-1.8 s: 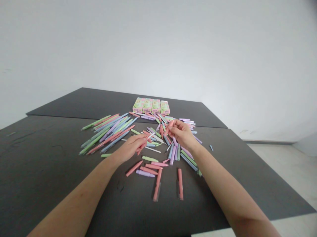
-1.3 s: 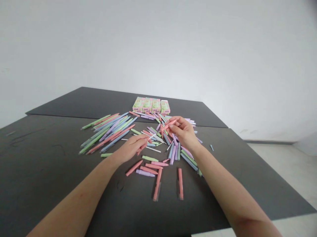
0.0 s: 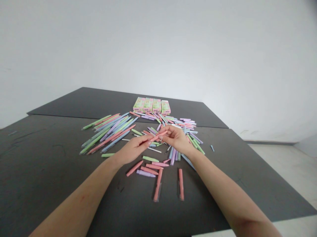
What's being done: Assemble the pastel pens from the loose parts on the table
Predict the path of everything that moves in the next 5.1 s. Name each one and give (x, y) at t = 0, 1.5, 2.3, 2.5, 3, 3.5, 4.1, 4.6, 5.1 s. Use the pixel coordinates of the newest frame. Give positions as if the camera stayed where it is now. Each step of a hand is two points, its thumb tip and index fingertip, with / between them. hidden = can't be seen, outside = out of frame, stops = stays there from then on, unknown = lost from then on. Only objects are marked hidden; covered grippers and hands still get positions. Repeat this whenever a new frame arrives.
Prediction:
pink pen front section with refill: (147, 142) (147, 142) (146, 141) (147, 143) (146, 141) (146, 141) (147, 140) (126, 130) hidden
pink pen barrel: (160, 135) (159, 138) (157, 139) (158, 141) (157, 139) (157, 139) (157, 140) (135, 123) (129, 129)
left hand: (153, 143)/(157, 140) (150, 144)/(156, 140) (148, 142)/(155, 140) (150, 143)/(155, 141) (148, 141)/(153, 139) (148, 141)/(155, 138) (148, 141)/(152, 138) (126, 132)/(131, 124) (117, 133)/(121, 127)
right hand: (159, 139)/(160, 134) (161, 140)/(161, 140) (160, 140)/(162, 144) (160, 136)/(161, 143) (160, 139)/(162, 144) (160, 142)/(159, 138) (158, 139)/(160, 142) (163, 132)/(162, 135) (168, 129)/(167, 131)

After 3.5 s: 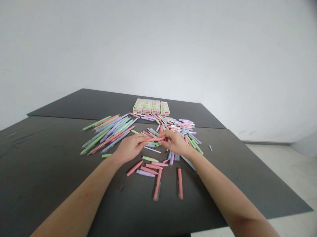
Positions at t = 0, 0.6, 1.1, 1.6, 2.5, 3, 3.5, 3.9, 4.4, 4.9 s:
pink pen front section with refill: (146, 142) (147, 140) (126, 131) hidden hidden hidden hidden hidden hidden hidden
pink pen barrel: (157, 140) (156, 140) (134, 124) (129, 130) hidden hidden hidden hidden hidden hidden
left hand: (147, 141)/(154, 138) (147, 141)/(152, 139) (126, 132)/(130, 125) (117, 134)/(121, 128) (134, 133)/(139, 129) (138, 138)/(145, 135) (138, 139)/(146, 136) (138, 138)/(145, 135) (146, 136)/(149, 127) (146, 137)/(147, 134)
right hand: (159, 142)/(158, 139) (158, 139)/(159, 143) (162, 133)/(161, 136) (168, 129)/(167, 131) (163, 139)/(161, 140) (164, 142)/(163, 143) (161, 135)/(160, 137) (160, 135)/(160, 135) (159, 140)/(158, 143) (160, 141)/(156, 139)

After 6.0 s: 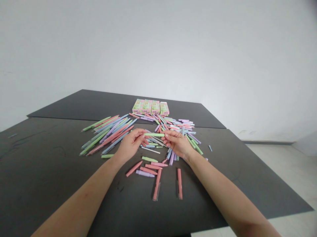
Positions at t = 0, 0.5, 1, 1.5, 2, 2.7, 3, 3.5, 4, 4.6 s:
green pen front section: (154, 135) (153, 139) (150, 139) (151, 140) (148, 137) (147, 136) (143, 143) (144, 142) hidden hidden
left hand: (146, 136)/(147, 134) (148, 137)/(149, 134) (145, 134)/(146, 132) (150, 139)/(153, 132) (145, 133)/(143, 128) (144, 131)/(143, 128) (143, 133)/(143, 131) (153, 140)/(154, 141) (154, 139)/(153, 141) (152, 138)/(150, 140)
right hand: (165, 136)/(163, 134) (160, 148)/(155, 142) (158, 148)/(155, 143) (155, 151)/(153, 147) (156, 147)/(154, 146) (157, 146)/(154, 144) (158, 142)/(156, 140) (158, 141)/(156, 139) (158, 139)/(158, 138) (157, 142)/(156, 141)

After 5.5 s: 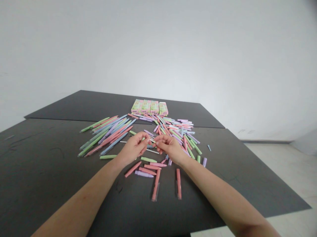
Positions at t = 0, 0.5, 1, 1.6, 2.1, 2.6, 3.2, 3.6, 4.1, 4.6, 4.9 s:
green pen front section: hidden hidden hidden hidden (144, 140) (144, 140) (139, 143) (144, 140) (151, 139) stops
left hand: (150, 140)/(150, 141) (151, 139)/(149, 141) (151, 139)/(149, 141) (152, 140)/(151, 141) (153, 141)/(151, 142) (153, 141)/(151, 143) (140, 130)/(140, 131) (139, 129)/(138, 132) (146, 134)/(147, 134) (148, 138)/(148, 140) (148, 139)/(147, 142)
right hand: (155, 143)/(154, 141) (155, 143)/(155, 142) (155, 143)/(155, 142) (155, 142)/(154, 141) (155, 145)/(153, 141) (154, 143)/(154, 143) (154, 144)/(155, 146) (152, 147)/(154, 147) (157, 141)/(158, 141) (160, 140)/(160, 140) (162, 139)/(161, 138)

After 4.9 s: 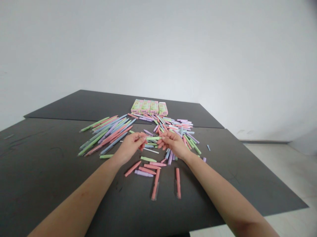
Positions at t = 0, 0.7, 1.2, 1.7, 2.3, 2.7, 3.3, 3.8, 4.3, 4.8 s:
green pen front section: (153, 138) (154, 138) (154, 139) (151, 135) (145, 129) (146, 130) (152, 136) (154, 136) stops
white pen refill: (151, 150) (151, 150) (151, 150) (149, 150) (156, 140) (167, 129) (172, 129) (169, 130) (170, 130) (167, 133)
left hand: (148, 138)/(147, 141) (149, 140)/(148, 142) (151, 141)/(151, 144) (147, 138)/(147, 138) (143, 133)/(143, 135) (143, 134)/(144, 136) (148, 139)/(149, 139) (150, 139)/(149, 144) stops
right hand: (162, 138)/(161, 138) (161, 138)/(161, 138) (161, 137)/(161, 138) (154, 152)/(154, 151) (165, 142)/(162, 142) (167, 133)/(167, 136) (168, 130)/(166, 132) (165, 133)/(164, 134) (167, 132)/(165, 132) (163, 135)/(162, 137)

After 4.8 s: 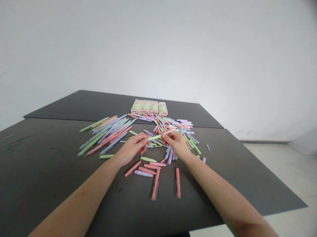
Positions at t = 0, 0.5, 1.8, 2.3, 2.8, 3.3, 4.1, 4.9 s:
green pen front section: (155, 138) (154, 137) (147, 134) (147, 135) (148, 136) stops
white pen refill: (166, 133) (162, 134) (154, 131) (155, 131) (157, 133) stops
left hand: (150, 141)/(150, 144) (150, 142)/(150, 144) (146, 138)/(148, 137) stops
right hand: (162, 136)/(161, 137) (166, 133)/(166, 132) (151, 148)/(149, 148) (158, 143)/(156, 144) (168, 131)/(165, 129) stops

